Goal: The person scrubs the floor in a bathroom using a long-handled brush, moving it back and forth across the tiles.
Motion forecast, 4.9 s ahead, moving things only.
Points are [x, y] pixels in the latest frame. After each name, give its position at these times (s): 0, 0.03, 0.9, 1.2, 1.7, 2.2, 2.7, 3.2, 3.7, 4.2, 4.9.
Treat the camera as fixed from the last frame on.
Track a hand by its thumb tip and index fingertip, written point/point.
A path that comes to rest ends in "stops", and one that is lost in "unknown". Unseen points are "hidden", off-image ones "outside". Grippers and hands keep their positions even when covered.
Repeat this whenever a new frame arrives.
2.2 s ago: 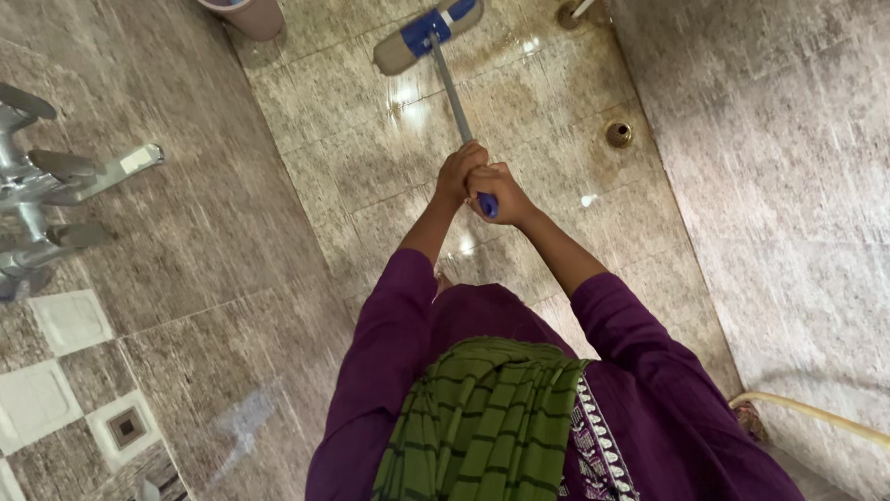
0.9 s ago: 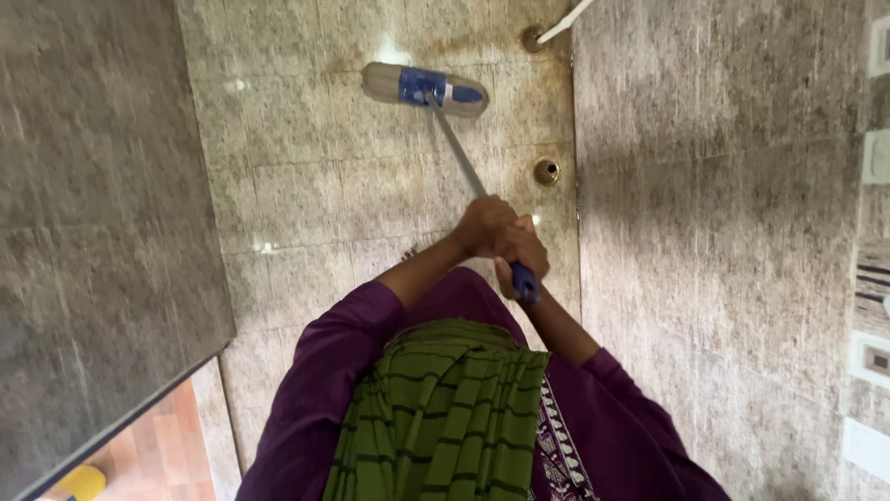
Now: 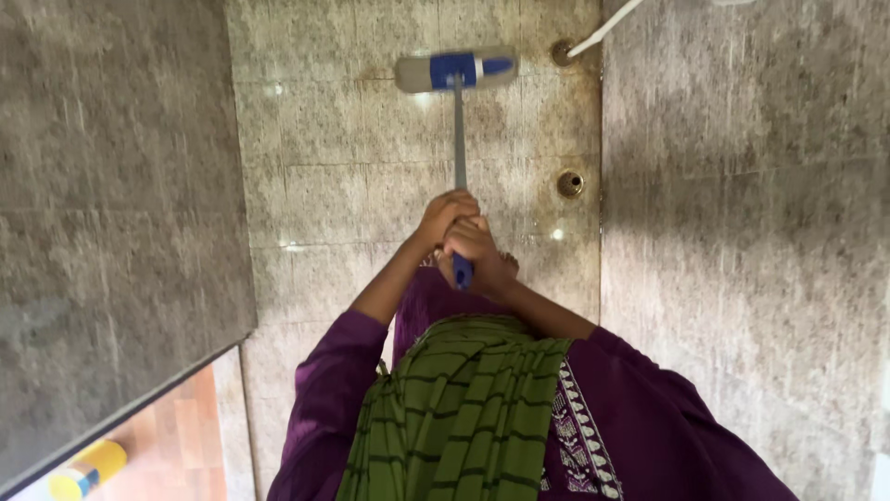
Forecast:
blue and grey long-handled flat mop: [460, 150] [458, 162] [427, 195] [429, 127] [443, 172] [456, 253] [442, 114] [429, 163] [401, 292] [390, 190] [380, 185]
left hand: [476, 220]/[472, 212] [475, 229]/[472, 219] [470, 292]/[466, 304] [458, 209]/[453, 220] [467, 271]/[468, 282] [525, 368]/[497, 373] [468, 198]/[461, 207] [469, 260]/[463, 264] [434, 410]/[429, 421] [443, 272]/[439, 283] [425, 285]/[426, 297]
right hand: [436, 251]/[448, 258] [434, 264]/[448, 269] [426, 281]/[432, 275] [431, 204]/[435, 200] [433, 272]/[443, 262] [471, 324]/[475, 316] [436, 186]/[449, 187] [438, 261]/[441, 244] [411, 363]/[416, 354] [406, 255]/[420, 254] [390, 275]/[399, 279]

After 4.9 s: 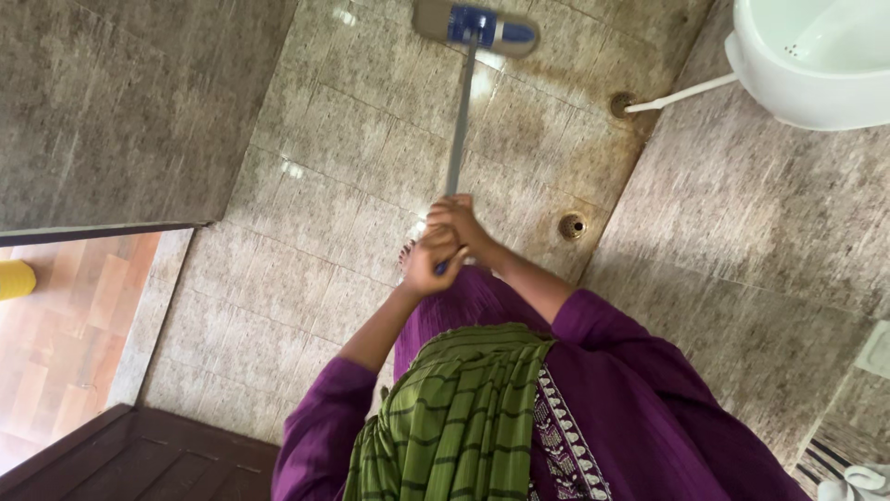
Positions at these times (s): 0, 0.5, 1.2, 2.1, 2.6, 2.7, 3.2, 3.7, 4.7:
blue and grey long-handled flat mop: [459, 136] [435, 237] [475, 80] [460, 236] [501, 96] [509, 72] [509, 124] [474, 247] [510, 124]
left hand: [462, 247]/[457, 258] [427, 365]/[416, 371] [465, 171]/[458, 174] [452, 360]/[437, 365] [490, 207]/[486, 214] [494, 187]/[486, 190] [493, 245]/[486, 250] [442, 352]/[434, 364] [490, 255]/[484, 255]
right hand: [425, 225]/[431, 233] [379, 317]/[403, 318] [440, 162]/[446, 156] [406, 297]/[425, 307] [456, 174]/[465, 187] [466, 162]/[476, 163] [460, 217]/[470, 221] [403, 324]/[424, 312] [468, 222]/[479, 222]

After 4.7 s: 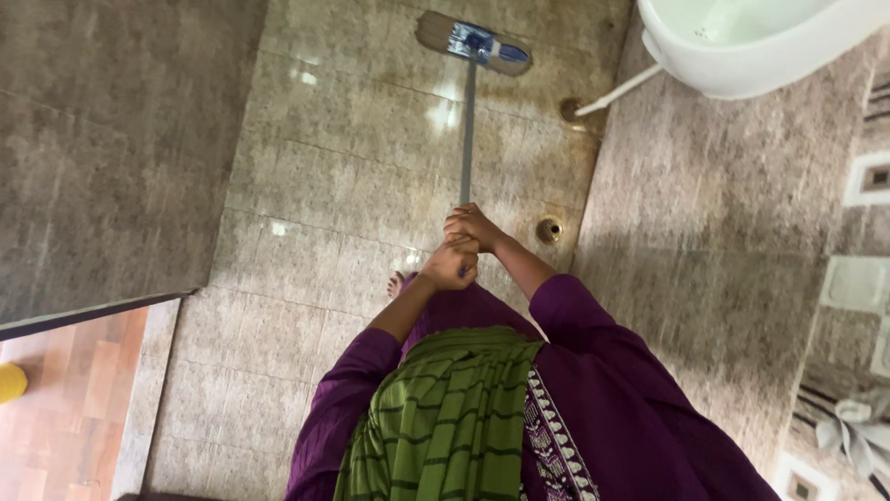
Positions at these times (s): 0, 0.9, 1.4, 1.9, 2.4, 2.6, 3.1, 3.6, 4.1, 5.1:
blue and grey long-handled flat mop: [467, 147] [455, 219] [476, 127] [456, 191] [419, 246] [423, 229] [448, 153] [452, 191] [427, 246] [430, 159]
left hand: [470, 267]/[464, 268] [458, 324]/[443, 328] [476, 215]/[470, 219] [469, 293]/[465, 296] [418, 340]/[408, 348] [426, 333]/[415, 338] [461, 261]/[455, 259] [465, 304]/[459, 304] [454, 351]/[437, 355] [459, 272]/[454, 267]
right hand: [446, 242]/[456, 241] [414, 288]/[435, 289] [447, 199]/[457, 198] [431, 275]/[441, 271] [384, 316]/[391, 310] [393, 298]/[397, 303] [436, 240]/[445, 237] [433, 285]/[439, 279] [407, 319]/[421, 308] [433, 247]/[443, 243]

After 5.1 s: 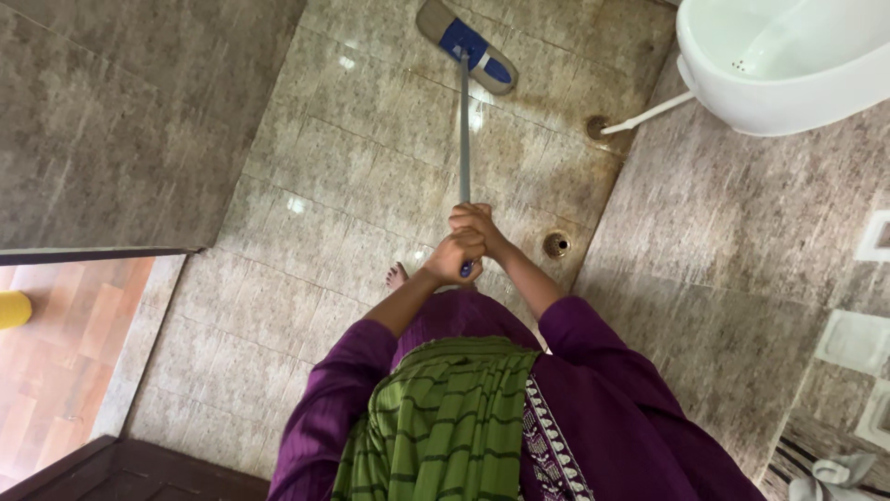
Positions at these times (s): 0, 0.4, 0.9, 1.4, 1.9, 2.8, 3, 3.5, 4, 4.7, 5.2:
blue and grey long-handled flat mop: [464, 146] [445, 205] [442, 215] [453, 143] [412, 182] [462, 226] [480, 179] [502, 172] [469, 263] [513, 150] [532, 162]
left hand: [476, 264]/[472, 258] [460, 305]/[453, 309] [465, 314]/[451, 316] [459, 257]/[456, 255] [408, 294]/[402, 300] [458, 320]/[441, 324] [469, 270]/[458, 277] [500, 291]/[487, 284] [453, 384]/[429, 379] [508, 239]/[497, 240] [499, 288]/[498, 287]
right hand: [452, 235]/[463, 233] [418, 286]/[439, 283] [420, 272]/[432, 280] [432, 231]/[432, 228] [379, 272]/[386, 272] [419, 281]/[429, 289] [436, 242]/[437, 245] [464, 249]/[473, 253] [411, 327]/[417, 326] [469, 195]/[474, 208] [489, 255]/[491, 248]

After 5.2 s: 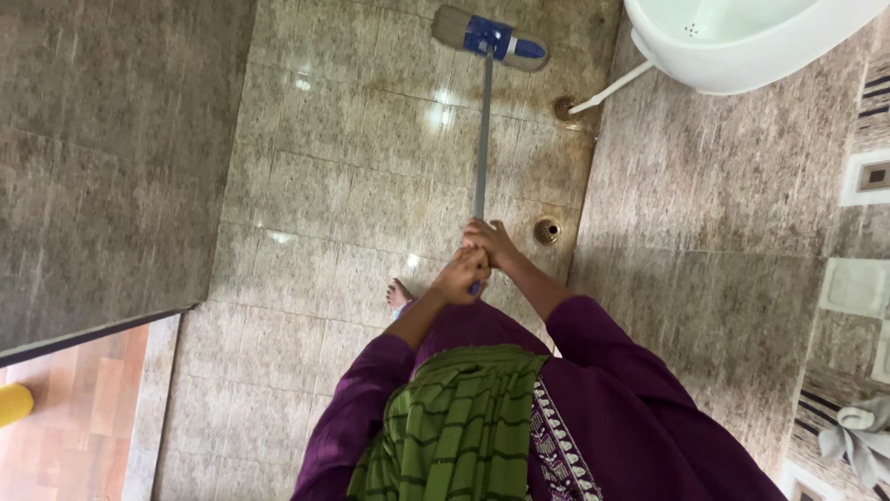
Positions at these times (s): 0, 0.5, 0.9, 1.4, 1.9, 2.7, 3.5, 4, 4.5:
blue and grey long-handled flat mop: [483, 153] [461, 239] [464, 235] [472, 147] [473, 200] [430, 256] [433, 153] [399, 245] [358, 343]
left hand: [482, 283]/[480, 282] [487, 340]/[469, 347] [497, 343]/[480, 347] [489, 242]/[481, 239] [493, 312]/[485, 313] [492, 364]/[473, 364] [467, 272]/[457, 260] [446, 348]/[440, 348] [407, 446]/[402, 442]
right hand: [465, 252]/[466, 245] [436, 296]/[456, 295] [454, 315]/[461, 309] [457, 218]/[467, 215] [456, 268]/[469, 275] [450, 312]/[438, 301] [436, 238]/[442, 230] [394, 307]/[414, 309] [362, 414]/[372, 401]

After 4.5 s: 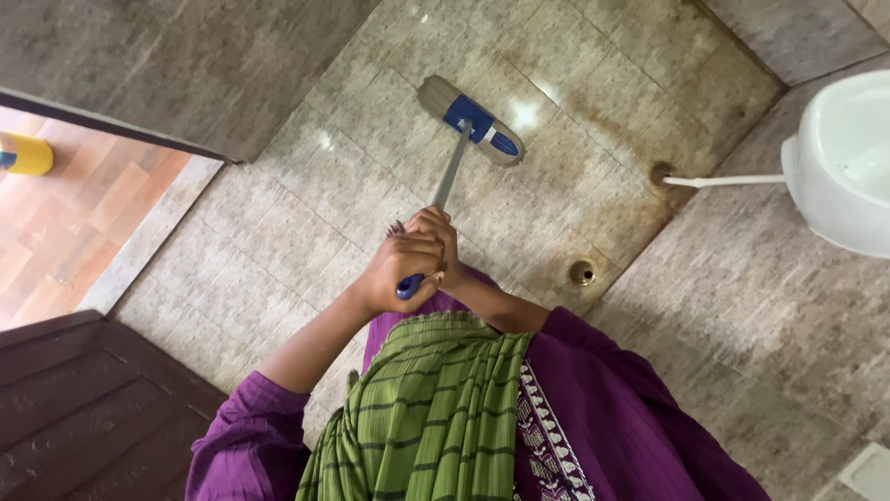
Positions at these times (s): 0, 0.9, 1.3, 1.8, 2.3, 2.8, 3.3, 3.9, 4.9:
blue and grey long-handled flat mop: [448, 178] [530, 18] [495, 100] [488, 138] [487, 22] outside [469, 103] [530, 71] [546, 75]
left hand: [433, 281]/[430, 276] [503, 131]/[497, 127] [497, 198]/[489, 198] [507, 225]/[491, 227] [490, 123]/[481, 124] [484, 113]/[469, 107] [424, 196]/[412, 195] [479, 170]/[472, 166] [492, 175]/[485, 172]
right hand: [404, 241]/[415, 240] [482, 98]/[490, 97] [458, 174]/[471, 177] [449, 199]/[470, 202] [463, 83]/[469, 92] [455, 82]/[460, 82] [407, 155]/[421, 170] [450, 132]/[472, 143] [473, 155]/[479, 153]

